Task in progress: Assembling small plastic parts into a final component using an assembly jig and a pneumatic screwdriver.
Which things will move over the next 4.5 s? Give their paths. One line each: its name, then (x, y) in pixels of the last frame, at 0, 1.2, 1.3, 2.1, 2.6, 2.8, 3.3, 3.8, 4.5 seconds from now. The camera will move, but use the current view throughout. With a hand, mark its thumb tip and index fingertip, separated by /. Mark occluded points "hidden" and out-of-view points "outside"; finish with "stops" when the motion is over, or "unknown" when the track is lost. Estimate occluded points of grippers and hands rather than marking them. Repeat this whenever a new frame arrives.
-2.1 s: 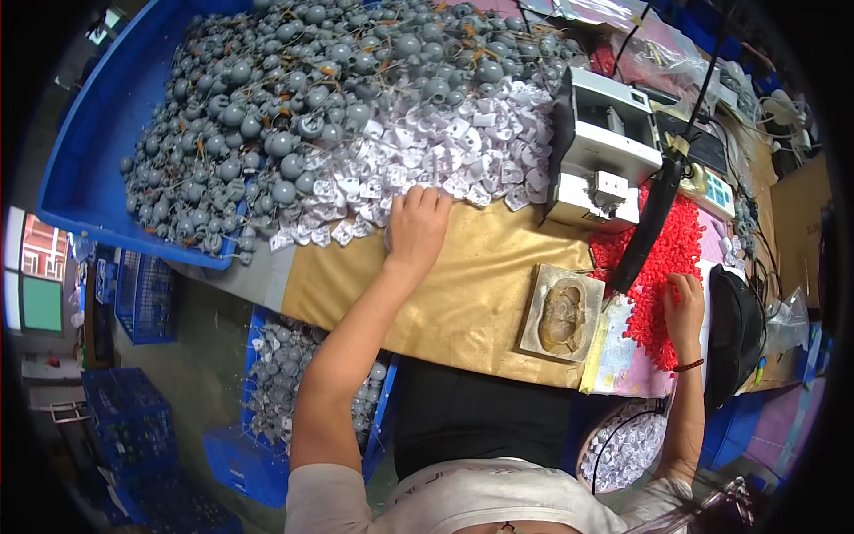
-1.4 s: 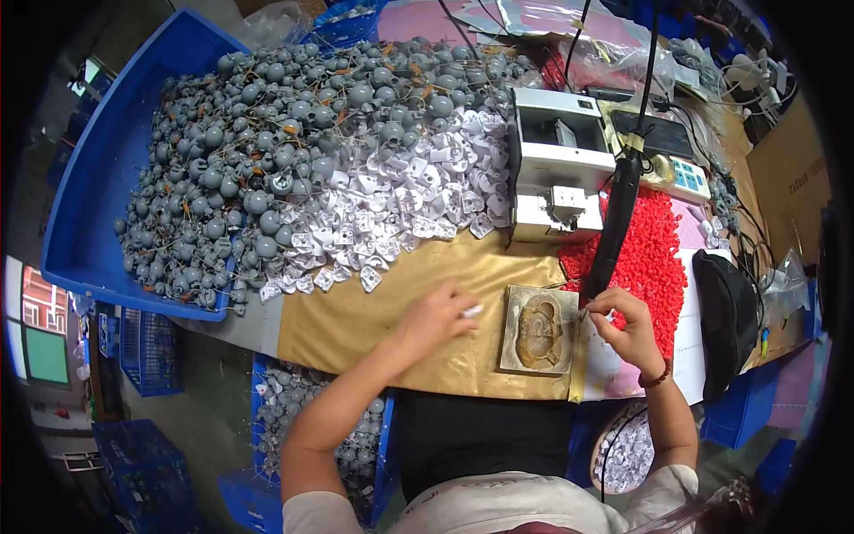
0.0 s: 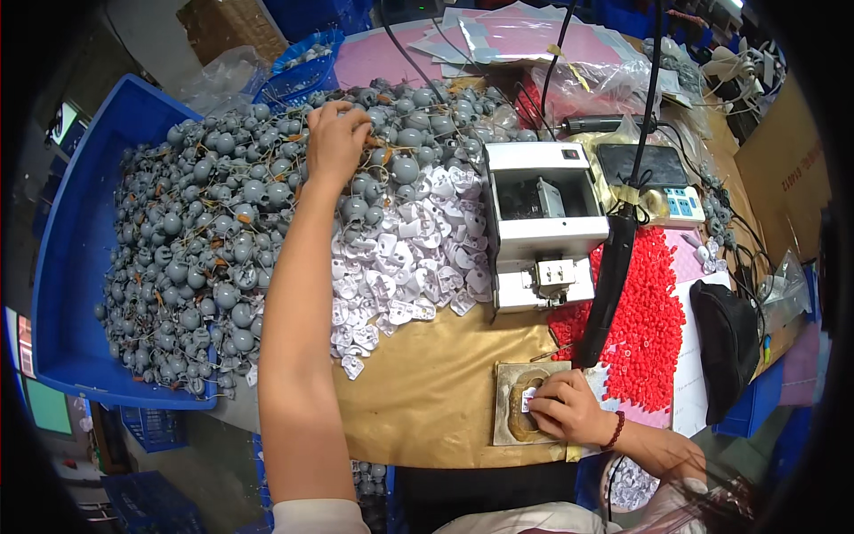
gray wired ball parts: hidden (502, 451) (505, 446) (510, 415) (501, 402) (504, 401) (541, 387) (532, 388) (535, 383)
left hand: (358, 135)/(367, 118) (515, 448)/(520, 417) (513, 449)/(516, 420) (510, 423)/(512, 398) (512, 420)/(525, 398) (513, 420)/(526, 399) (512, 419)/(530, 400) (513, 417)/(528, 403) (528, 403)/(533, 382)
right hand: (536, 416)/(531, 406) (535, 450)/(529, 436) (538, 447)/(534, 435) (547, 424)/(542, 410) (596, 394)/(590, 377) (588, 403)/(582, 386) (572, 389)/(577, 375) (543, 399)/(536, 376) (539, 397)/(537, 367)

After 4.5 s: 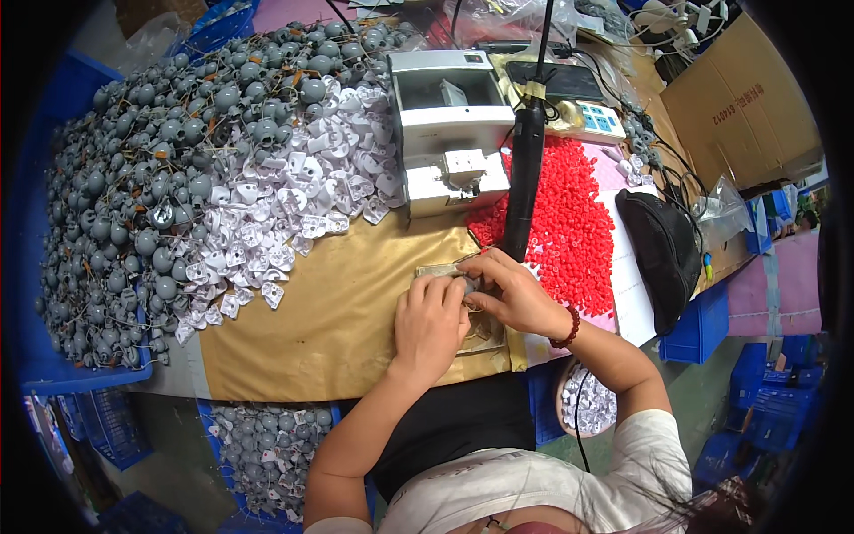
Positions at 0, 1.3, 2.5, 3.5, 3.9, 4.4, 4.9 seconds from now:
black powered screwdriver: (526, 180) (502, 106) (548, 216) (547, 297) (569, 188) (524, 173) (524, 173)
white plastic housing: (464, 303) (464, 303) (464, 303) (464, 303) (464, 303) (395, 351) (334, 390)
gray wired ball parts: (464, 287) (466, 291) (462, 296) (462, 292) (461, 291) (471, 296) (348, 376)
left hand: (460, 311)/(462, 286) (462, 312)/(460, 288) (458, 310)/(460, 286) (460, 315)/(459, 289) (458, 311)/(453, 285) (464, 313)/(463, 294) (357, 382)/(330, 365)
right hand: (471, 303)/(463, 270) (449, 151)/(466, 118) (467, 270)/(489, 185) (464, 319)/(469, 259) (506, 221)/(525, 185) (479, 288)/(480, 274) (507, 241)/(498, 241)

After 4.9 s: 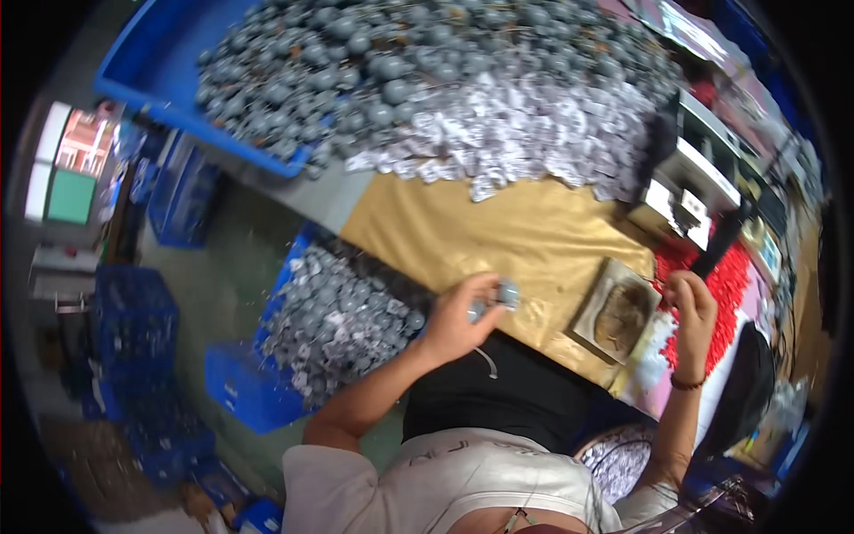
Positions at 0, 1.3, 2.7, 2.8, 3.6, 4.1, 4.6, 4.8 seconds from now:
white plastic housing: hidden hidden (620, 304) (620, 304) (638, 304) stops
gray wired ball parts: hidden hidden hidden hidden (646, 262) (596, 339) (594, 324) (594, 321)
left hand: (497, 310)/(491, 279) (549, 176)/(557, 161) (608, 169)/(613, 156) (585, 84)/(584, 77) (668, 220)/(663, 226) (597, 348)/(601, 338) (594, 326)/(603, 312) (593, 323)/(603, 310)
right hand: (677, 287)/(671, 282) (708, 311)/(709, 307) (612, 325)/(620, 312) (612, 325)/(619, 312) (681, 283)/(705, 243) (625, 337)/(626, 322) stops

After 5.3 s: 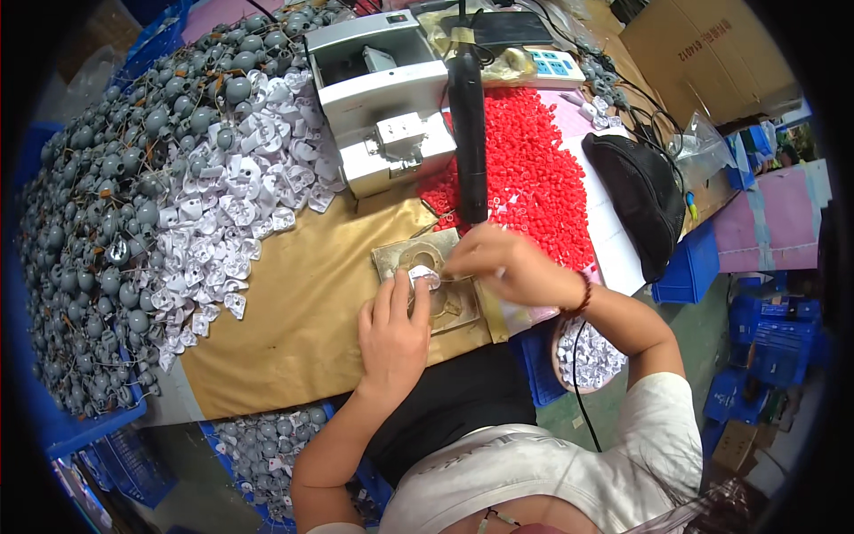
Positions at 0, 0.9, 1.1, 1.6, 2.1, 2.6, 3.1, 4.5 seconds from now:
black powered screwdriver: (468, 138) (468, 138) (468, 138) (468, 138) (471, 133) (432, 36) (477, 135) (507, 263)
gray wired ball parts: (434, 284) (459, 248) (435, 265) (425, 263) (427, 263) (427, 263) (433, 276) (427, 277)
left hand: (413, 318)/(421, 281) (413, 310)/(420, 283) (415, 310)/(420, 285) (420, 302)/(420, 274) (424, 288)/(421, 264) stops
right hand: (481, 277)/(450, 268) (466, 262)/(452, 236) (447, 271)/(435, 253) (422, 278)/(432, 245) (455, 148)/(476, 115) (367, 61)/(394, 29) (400, 218)/(412, 199) (424, 290)/(419, 227)

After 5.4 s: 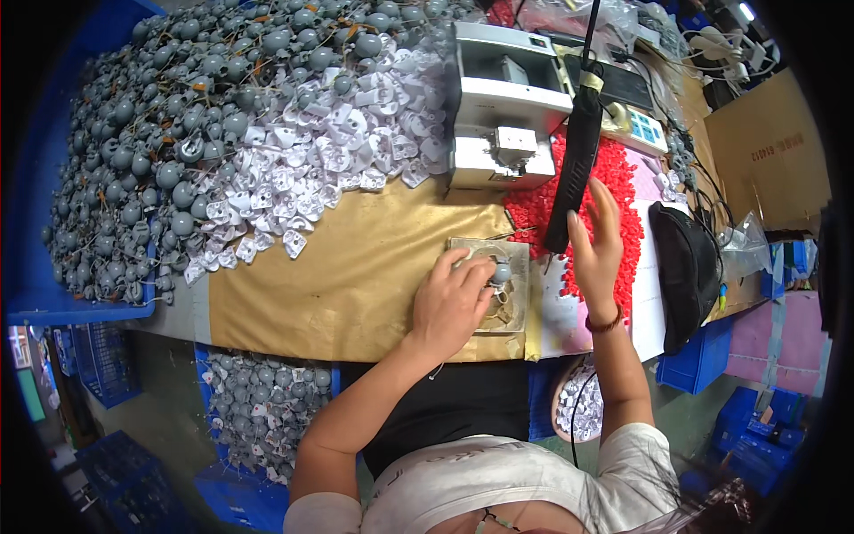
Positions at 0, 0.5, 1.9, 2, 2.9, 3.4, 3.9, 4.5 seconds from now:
white plastic housing: hidden hidden hidden hidden (456, 282) (485, 277) (487, 280) hidden
gray wired ball parts: hidden hidden hidden hidden hidden hidden (357, 43) (394, 243)
small red plastic piece: hidden hidden hidden hidden (549, 252) (517, 267) (484, 282) (484, 282)
left hand: (489, 293)/(491, 270) (495, 283)/(497, 270) (191, 388)/(174, 384) (188, 359)/(170, 351) (443, 300)/(450, 286) (464, 248)/(456, 216) (350, 39)/(345, 46) (404, 256)/(396, 250)
right hand: (569, 215)/(583, 191) (544, 206)/(539, 201) (623, 219)/(622, 204) (621, 221)/(620, 206) (560, 252)/(559, 246) (490, 291)/(496, 283) (495, 294)/(498, 267) (405, 223)/(388, 204)

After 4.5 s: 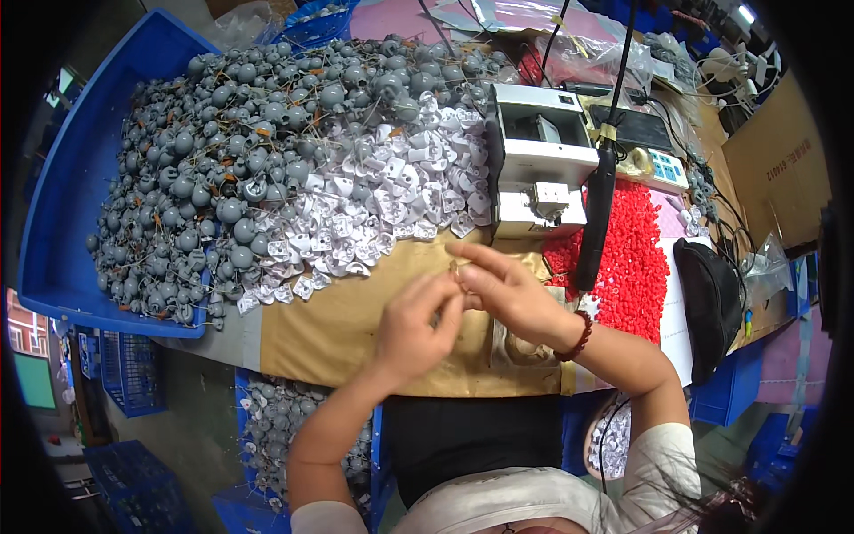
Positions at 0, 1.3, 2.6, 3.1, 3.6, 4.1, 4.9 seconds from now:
black powered screwdriver: (596, 216) (596, 216) (596, 216) (596, 216) (596, 216) (679, 191) (645, 196)
gray wired ball parts: (451, 287) (519, 339) (543, 314) (532, 314) stops
left hand: (460, 298)/(453, 293) (509, 360)/(513, 334) (511, 345)/(525, 325) (510, 342)/(523, 328) (525, 330)/(531, 306) stops
right hand: (462, 270)/(444, 253) (541, 354)/(535, 333) (582, 303)/(571, 301) (537, 327)/(531, 293) (564, 279)/(577, 241) (619, 188)/(651, 141) (564, 231)/(581, 188)

